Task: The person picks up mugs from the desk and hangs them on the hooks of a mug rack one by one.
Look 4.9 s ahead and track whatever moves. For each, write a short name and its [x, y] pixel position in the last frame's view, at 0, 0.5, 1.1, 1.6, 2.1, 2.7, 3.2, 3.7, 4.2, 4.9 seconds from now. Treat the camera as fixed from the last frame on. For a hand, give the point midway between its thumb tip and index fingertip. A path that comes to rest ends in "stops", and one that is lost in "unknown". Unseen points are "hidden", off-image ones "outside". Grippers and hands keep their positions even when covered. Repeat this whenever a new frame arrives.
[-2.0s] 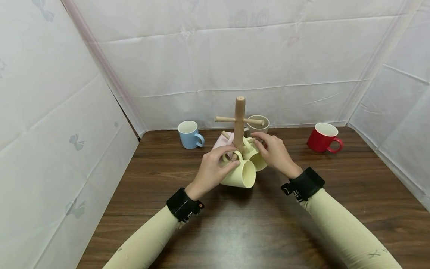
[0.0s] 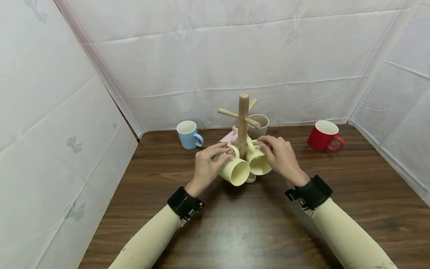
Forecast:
left hand: [225, 153] [225, 150] [223, 149] [222, 149] [222, 149] [219, 147] [207, 138] [195, 132] [189, 129] [191, 127]
right hand: [254, 143] [255, 145] [256, 149] [256, 150] [256, 150] [256, 150] [260, 150] [265, 151] [270, 155] [271, 161]

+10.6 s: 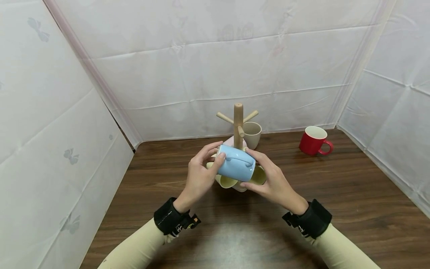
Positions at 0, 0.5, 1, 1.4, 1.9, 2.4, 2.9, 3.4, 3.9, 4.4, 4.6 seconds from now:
light blue mug: [236, 164] [238, 164] [241, 163] [242, 161] [242, 157] [243, 156] [243, 154] [243, 152] stops
left hand: [217, 150] [221, 151] [226, 161] [226, 160] [227, 157] [229, 156] [229, 156] [229, 155] stops
right hand: [239, 169] [242, 169] [248, 167] [250, 164] [253, 157] [254, 154] [254, 151] [253, 149] [252, 146] [253, 143] [254, 142]

